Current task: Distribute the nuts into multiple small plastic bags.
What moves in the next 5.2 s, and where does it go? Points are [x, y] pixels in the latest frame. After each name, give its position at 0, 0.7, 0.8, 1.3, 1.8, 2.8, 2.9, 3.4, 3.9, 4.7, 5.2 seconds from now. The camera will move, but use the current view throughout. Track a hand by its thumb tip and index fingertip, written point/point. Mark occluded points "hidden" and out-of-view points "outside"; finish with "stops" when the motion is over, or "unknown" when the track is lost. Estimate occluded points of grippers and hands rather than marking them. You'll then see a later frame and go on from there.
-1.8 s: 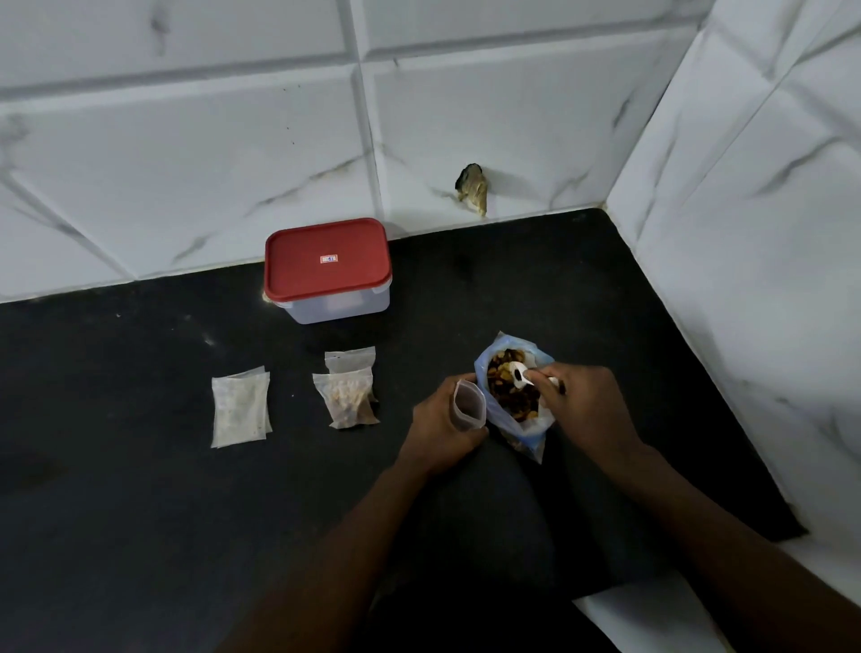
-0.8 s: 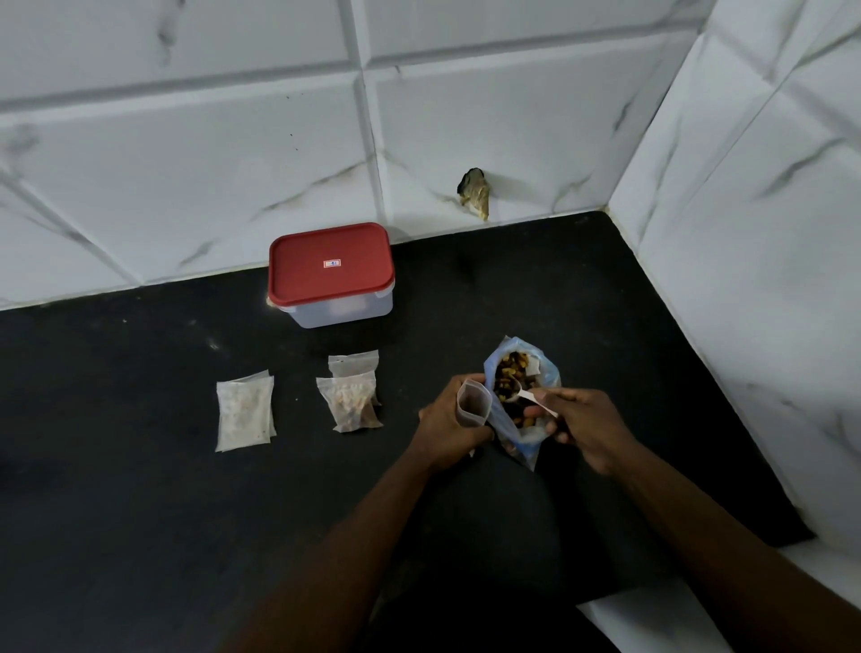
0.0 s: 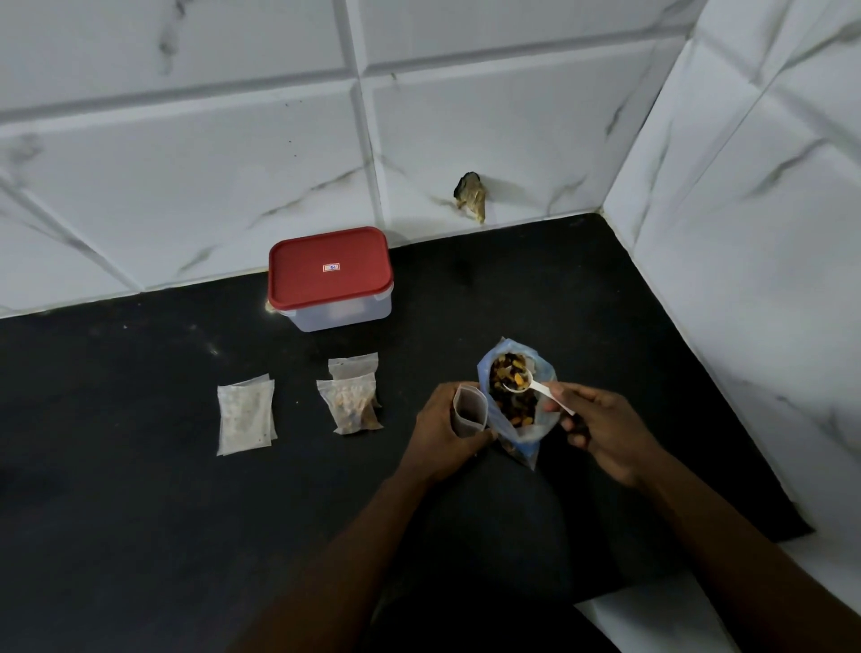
white plastic measuring spoon: [538, 386] [500, 417] [495, 422] [505, 410] [502, 428] [542, 377] [535, 378] [518, 386] [518, 381] [534, 381] [487, 438]
left hand: [489, 432]/[477, 391] [505, 428]/[487, 403] [505, 430]/[486, 401] [497, 436]/[485, 401] [501, 431]/[488, 405] [486, 432]/[479, 403] [486, 433]/[479, 401] [485, 436]/[480, 398] [483, 437]/[481, 400] [485, 438]/[479, 403] [494, 440]/[480, 415]
right hand: [555, 390]/[540, 391] [496, 426]/[490, 413] [498, 431]/[490, 415] [522, 415]/[514, 410] [507, 438]/[504, 422] [547, 381]/[545, 376] [536, 383]/[536, 378] [528, 382]/[524, 388] [532, 381]/[527, 382] [555, 380]/[540, 380] [494, 448]/[482, 434]

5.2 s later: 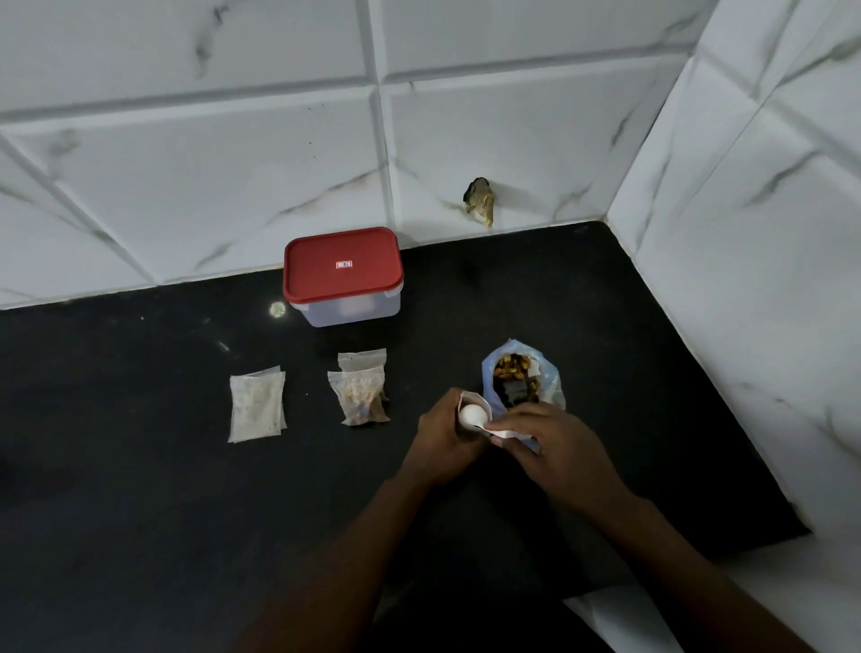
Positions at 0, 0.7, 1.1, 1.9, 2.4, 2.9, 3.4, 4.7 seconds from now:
white plastic measuring spoon: [492, 429] [506, 410] [532, 389] [516, 403] stops
small clear zip bag: [471, 419] [469, 423] [457, 424] [420, 436] [378, 461] [361, 452] [360, 449] [357, 420]
left hand: [499, 432]/[485, 408] [481, 443]/[481, 412] [468, 444]/[468, 412] [444, 447]/[432, 423] [376, 453]/[380, 436] [357, 440]/[364, 436] [349, 439]/[358, 433] [334, 401]/[344, 402]
right hand: [498, 438]/[487, 425] [522, 418]/[515, 408] [541, 405]/[537, 389] [431, 457]/[434, 422] [398, 444]/[394, 422] [381, 439]/[375, 417] [369, 436]/[365, 419] [380, 395]/[380, 377]

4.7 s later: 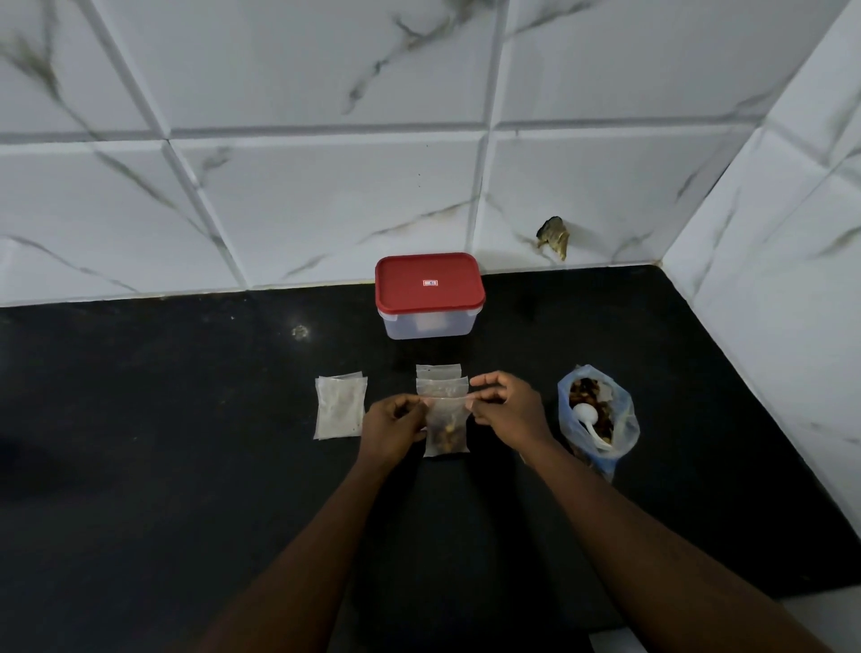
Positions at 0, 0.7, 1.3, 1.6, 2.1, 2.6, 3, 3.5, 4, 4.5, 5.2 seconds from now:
white plastic measuring spoon: [591, 424] [591, 424] [591, 424] [591, 424] [591, 424] [591, 424] [591, 424] [591, 424] [591, 424] [592, 421] [615, 406]
small clear zip bag: [339, 407] [344, 399] [354, 381] [401, 382] [492, 387] [566, 376] [581, 377] [578, 379] [569, 390] [546, 395] [542, 390]
left hand: [423, 406]/[432, 408] [357, 403]/[317, 385] [380, 388]/[337, 362] [427, 405]/[398, 351] [535, 405]/[497, 350] [575, 385]/[566, 378] [575, 380]/[582, 383] [572, 372]/[564, 343] [601, 404]/[577, 361] [564, 389]/[563, 380] [559, 385]/[560, 377]
right hand: [469, 404]/[471, 386] [363, 395]/[363, 373] [371, 372]/[364, 364] [415, 370]/[408, 364] [518, 379]/[522, 366] [590, 381]/[603, 366] [598, 378]/[613, 361] [600, 371]/[615, 352] [609, 374]/[610, 370] [603, 441]/[599, 431] [626, 414]/[622, 405]

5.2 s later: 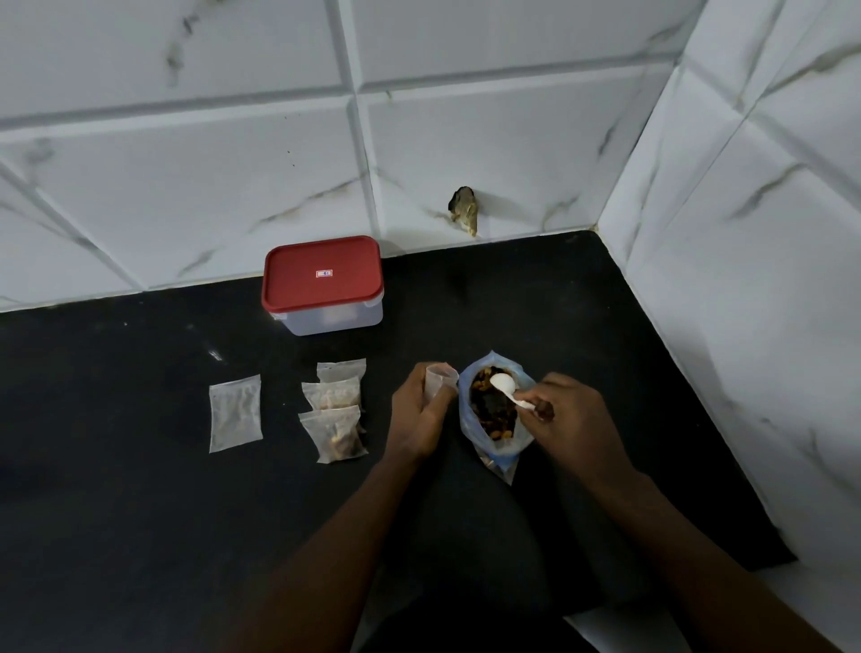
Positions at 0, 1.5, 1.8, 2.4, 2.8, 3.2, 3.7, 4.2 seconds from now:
white plastic measuring spoon: [517, 397] [505, 401] [497, 393] [498, 408] [496, 411] [496, 410] [505, 406] [506, 391]
small clear zip bag: [439, 385] [444, 395] [436, 414] [442, 432] [448, 437] [451, 441] [454, 440] [441, 417]
left hand: [450, 381]/[454, 372] [461, 390]/[459, 366] [453, 409]/[450, 385] [460, 439]/[457, 406] [469, 444]/[463, 410] [470, 450]/[465, 412] [475, 448]/[468, 405] [467, 431]/[442, 370]
right hand: [518, 410]/[516, 399] [515, 403]/[509, 401] [504, 398]/[497, 390] [508, 415]/[503, 408] [510, 418]/[505, 409] [512, 419]/[507, 408] [524, 417]/[519, 410] [533, 408]/[521, 399]

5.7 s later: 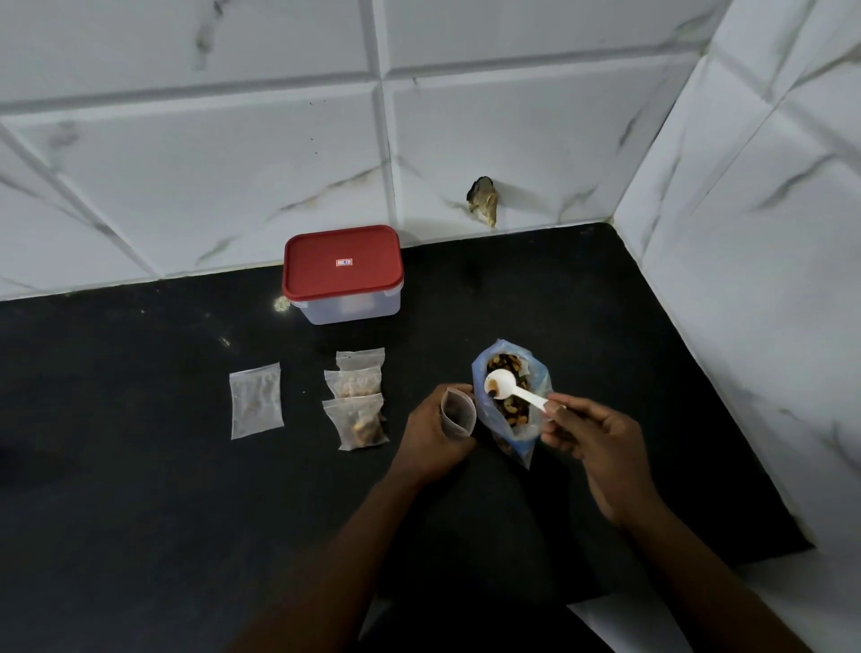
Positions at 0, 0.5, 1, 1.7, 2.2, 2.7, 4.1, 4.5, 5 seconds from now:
small clear zip bag: [456, 415] [465, 431] [471, 436] [470, 437] [462, 434] [459, 413] [465, 411] [459, 422] [458, 422]
left hand: [471, 440]/[472, 394] [478, 455]/[477, 418] [479, 457]/[474, 423] [487, 462]/[476, 412] [472, 457]/[472, 416] [486, 433]/[470, 396] [479, 432]/[478, 402] [474, 444]/[474, 406] [473, 445]/[473, 410]
right hand: [554, 413]/[549, 398] [545, 388]/[535, 382] [548, 398]/[539, 392] [535, 421]/[530, 411] [540, 410]/[532, 399] [555, 401]/[543, 391] [555, 417]/[552, 400] [541, 393]/[535, 379] [544, 391]/[532, 381]

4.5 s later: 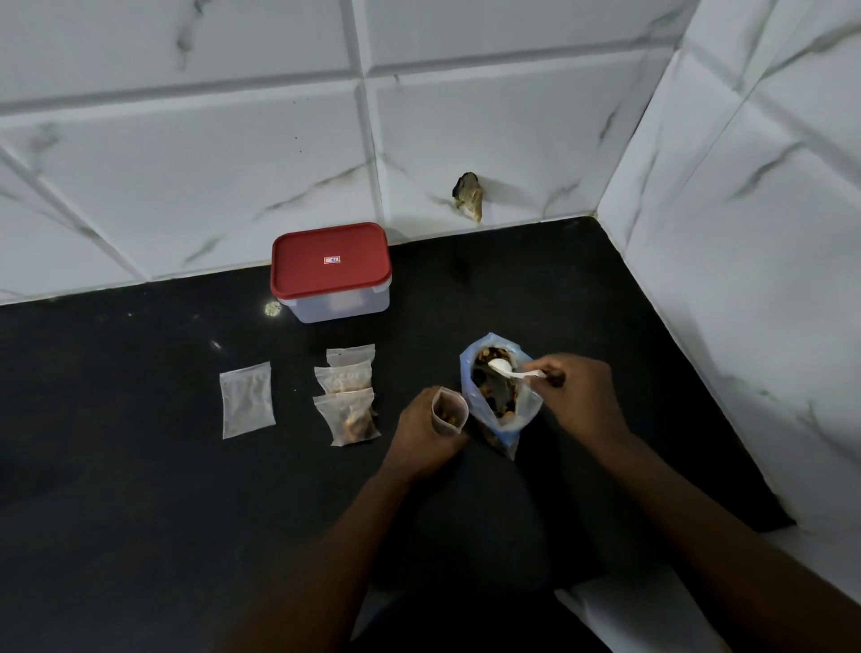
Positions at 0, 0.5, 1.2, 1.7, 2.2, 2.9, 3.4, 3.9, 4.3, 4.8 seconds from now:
white plastic measuring spoon: [517, 373] [514, 375] [497, 395] [511, 384] [489, 405] [479, 419] [533, 386] [510, 396] [506, 400] [509, 392]
small clear zip bag: [449, 413] [449, 414] [458, 420] [454, 423] [453, 417] [456, 422] [452, 421] [456, 420] [461, 428] [461, 426]
left hand: [466, 435]/[464, 398] [464, 436]/[464, 401] [466, 442]/[469, 413] [470, 442]/[465, 409] [479, 435]/[464, 400] [477, 440]/[462, 406] [474, 441]/[463, 407] [475, 444]/[463, 409] [477, 452]/[465, 412] [470, 447]/[463, 412]
right hand: [529, 382]/[523, 369] [532, 380]/[520, 371] [513, 405]/[509, 395] [533, 400]/[525, 392] [519, 418]/[510, 400] [505, 437]/[499, 423] [551, 399]/[555, 378] [514, 385]/[509, 376] [527, 397]/[522, 393] [534, 402]/[526, 396]

